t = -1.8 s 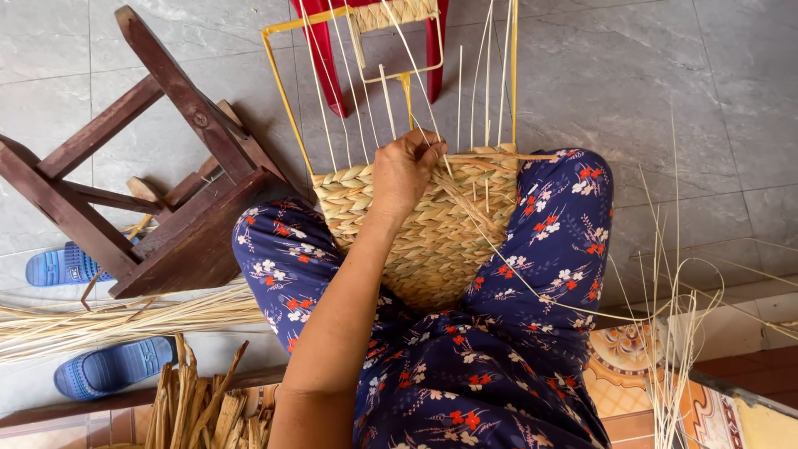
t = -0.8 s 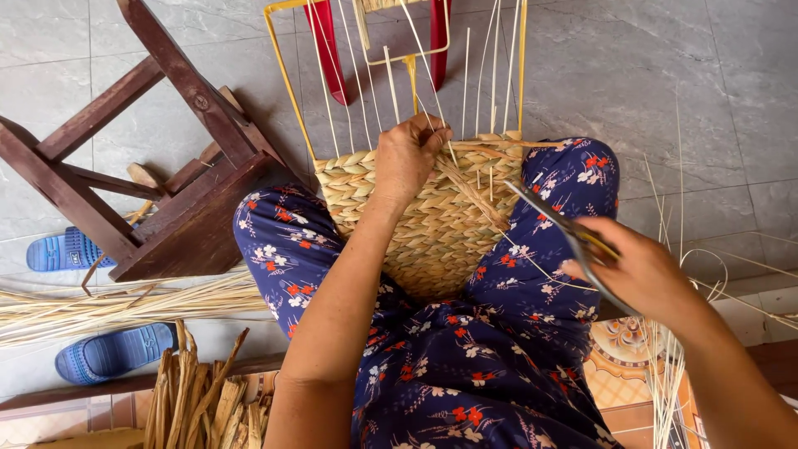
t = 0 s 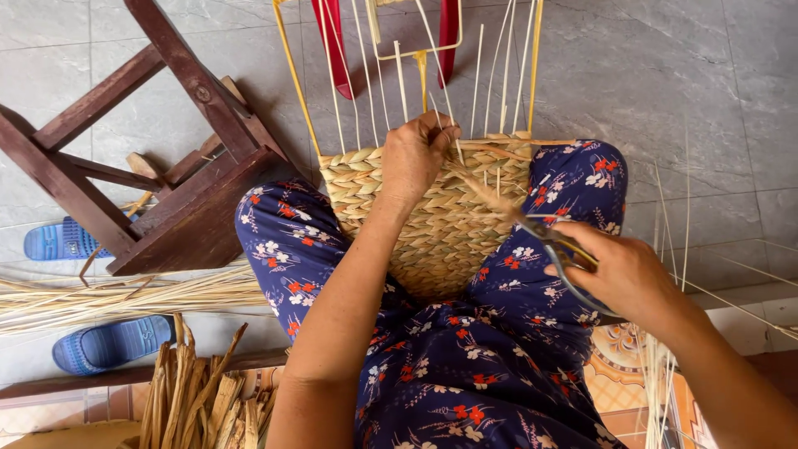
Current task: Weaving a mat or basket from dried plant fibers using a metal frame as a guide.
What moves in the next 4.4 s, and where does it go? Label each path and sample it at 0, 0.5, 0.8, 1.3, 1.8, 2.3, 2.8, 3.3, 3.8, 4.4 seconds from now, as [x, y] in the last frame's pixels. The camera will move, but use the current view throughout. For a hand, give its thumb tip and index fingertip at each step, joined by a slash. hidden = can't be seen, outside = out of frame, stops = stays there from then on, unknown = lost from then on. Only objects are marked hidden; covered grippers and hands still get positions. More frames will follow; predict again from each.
scissors: [549, 239] [621, 377] hidden hidden hidden hidden hidden hidden hidden hidden
left hand: [457, 127]/[452, 130] [457, 129]/[451, 131] [459, 133]/[450, 126] [452, 130]/[447, 128] [458, 135]/[441, 137] [452, 135]/[451, 136] [453, 136]/[450, 117] [464, 126]/[457, 123] [476, 141]/[459, 141] [476, 138]/[471, 131]
right hand: [555, 267]/[555, 227] [619, 388]/[634, 379] [630, 334]/[631, 320] [477, 183]/[483, 174] [492, 127]/[493, 122] [462, 136]/[461, 131] [492, 143]/[518, 140] [481, 165]/[498, 163] [513, 130]/[507, 123] [487, 146]/[488, 138]

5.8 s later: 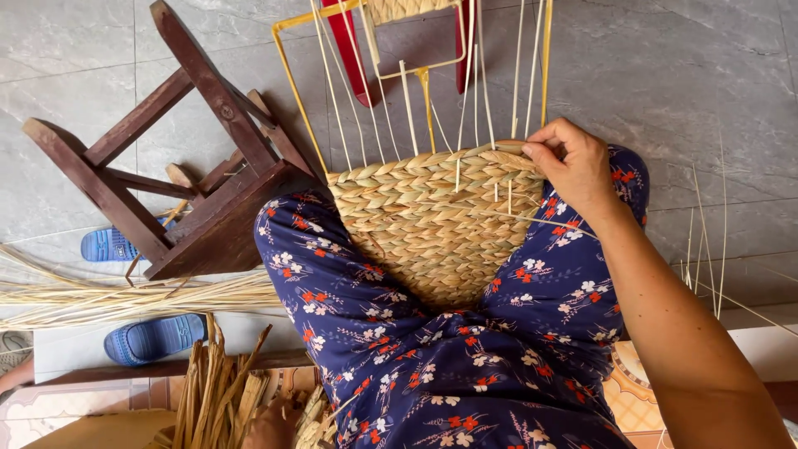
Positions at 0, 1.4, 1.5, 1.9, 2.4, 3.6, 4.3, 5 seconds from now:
long dried fiber strip: hidden hidden hidden [695, 310] [566, 145] [646, 182] [522, 174] [559, 211]
left hand: [300, 414]/[289, 407] [486, 140]/[479, 132] [486, 143]/[478, 138] [485, 139]/[478, 138] [483, 145]/[476, 141] [480, 140]/[480, 129] [496, 142]/[488, 141] [510, 128]/[512, 135]

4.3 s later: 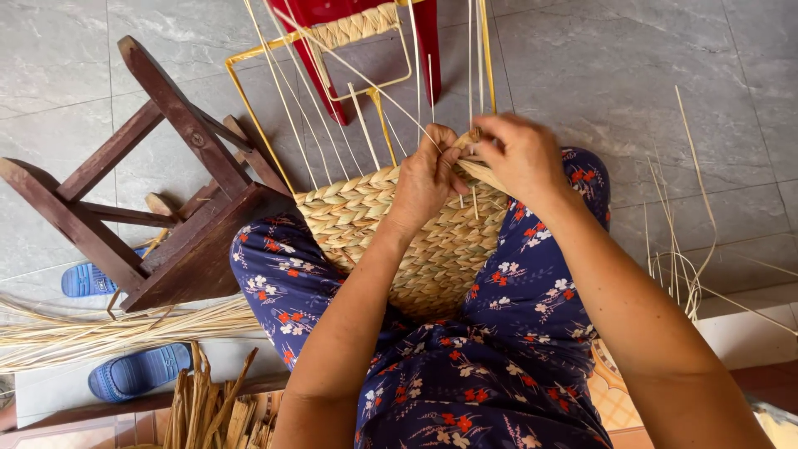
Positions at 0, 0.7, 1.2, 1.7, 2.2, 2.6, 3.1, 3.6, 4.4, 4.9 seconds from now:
long dried fiber strip: [489, 177] [529, 211] [530, 206] [530, 206] [530, 206] [542, 205] [557, 205] [534, 209] [494, 184] [640, 182]
long dried fiber strip: hidden hidden hidden hidden [290, 365] [462, 261] [671, 204] [615, 180] [598, 135] [609, 134]
left hand: [460, 148]/[453, 148] [474, 133]/[477, 140] [262, 234]/[260, 226] outside [256, 298]/[254, 285] [478, 153]/[480, 144] [469, 143]/[460, 132] [468, 148]/[460, 143] [465, 137]/[453, 138] [480, 164]/[480, 150]
right hand: [475, 138]/[478, 120] [497, 147]/[501, 140] [509, 144]/[515, 138] [508, 145]/[512, 141] [506, 144]/[511, 140] [492, 156]/[492, 143] [681, 67]/[675, 69] [493, 139]/[492, 128] [480, 153]/[483, 142] [498, 145]/[489, 138]

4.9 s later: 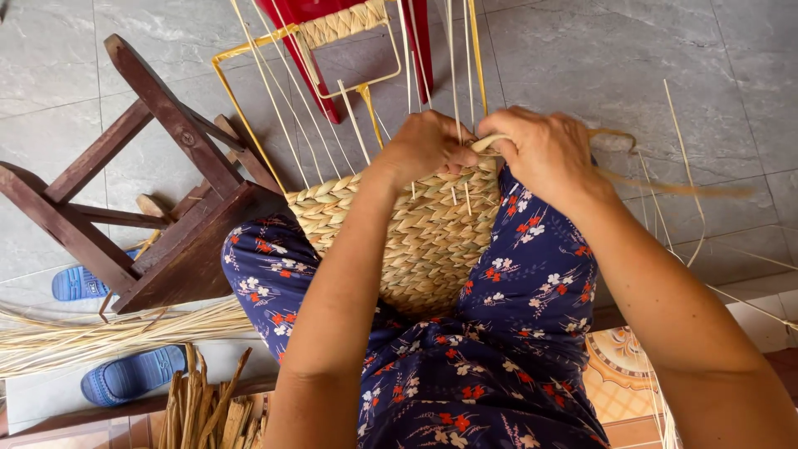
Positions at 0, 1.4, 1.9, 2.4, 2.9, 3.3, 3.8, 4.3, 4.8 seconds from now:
long dried fiber strip: [636, 182] [604, 114] [616, 185] [618, 150] [586, 49] [467, 49] [511, 122] [559, 120] [564, 58]
long dried fiber strip: [605, 135] [499, 188] [501, 184] [522, 170] [545, 154] [603, 165] [530, 160] [554, 161] [566, 168]
left hand: [476, 164]/[477, 150] [481, 140]/[478, 141] [468, 136]/[458, 123] [475, 133]/[480, 128] [485, 133]/[471, 143] [478, 122]/[465, 125] [478, 130]/[481, 129] [467, 124]/[471, 119] [501, 123]/[490, 121]
right hand: [494, 145]/[486, 138] [521, 140]/[509, 134] [498, 145]/[507, 137] [510, 155]/[507, 137] [587, 97]/[594, 109] [478, 103]/[488, 84] [534, 103]/[537, 89] [656, 85]/[632, 91] [558, 113]/[561, 90]

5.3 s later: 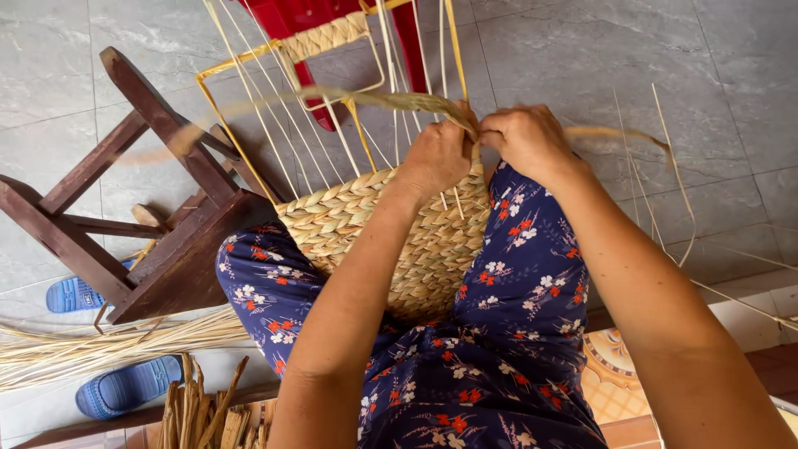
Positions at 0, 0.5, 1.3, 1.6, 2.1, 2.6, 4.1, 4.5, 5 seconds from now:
long dried fiber strip: [374, 99] [397, 174] [416, 192] [447, 219] [359, 149] [382, 108] [276, 300] stops
long dried fiber strip: [592, 131] [391, 102] [389, 262] [388, 327] [387, 225] [415, 249] [387, 107] [473, 56] [382, 134]
left hand: [469, 139]/[470, 125] [471, 143]/[454, 117] [451, 206]/[456, 198] [443, 274]/[443, 269] [454, 150]/[469, 143] [458, 104]/[453, 117] [371, 120]/[411, 127] [456, 134]/[441, 138] [442, 155]/[457, 142]
right hand: [481, 137]/[480, 131] [477, 155]/[468, 127] [483, 160]/[480, 127] [496, 148]/[478, 123] [474, 141]/[465, 131] [484, 123]/[480, 114] [450, 131]/[452, 127] [474, 124]/[476, 111] [445, 142]/[438, 135]

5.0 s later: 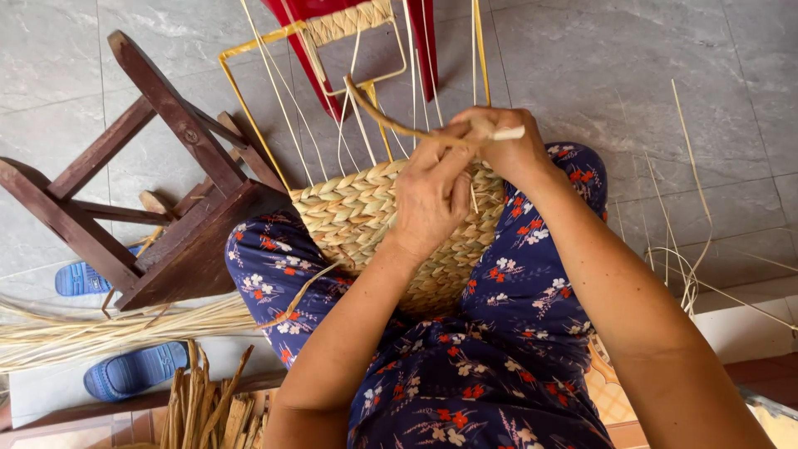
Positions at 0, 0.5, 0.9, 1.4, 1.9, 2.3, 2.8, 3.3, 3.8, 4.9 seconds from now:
long dried fiber strip: [312, 279] [312, 279] [312, 279] hidden hidden hidden [299, 269] [285, 259] [296, 266] hidden
long dried fiber strip: [399, 127] [426, 145] [422, 156] [403, 125] [352, 61] [313, 156] [332, 132] [352, 107] [384, 111] [286, 220]
left hand: [462, 149]/[478, 135] [426, 148]/[394, 86] [414, 159]/[398, 154] [411, 145]/[395, 131] [434, 84]/[446, 104] [404, 155]/[393, 127] [408, 182]/[416, 155] [432, 152]/[427, 146] [422, 132]/[426, 119] [398, 171]/[388, 153]
right hand: [460, 138]/[454, 130] [466, 139]/[455, 126] [462, 123]/[466, 120] [448, 136]/[450, 130] [460, 118]/[458, 117] [453, 135]/[441, 132] [459, 103]/[455, 105] [443, 135]/[444, 124] [442, 127]/[441, 124] [417, 157]/[418, 151]

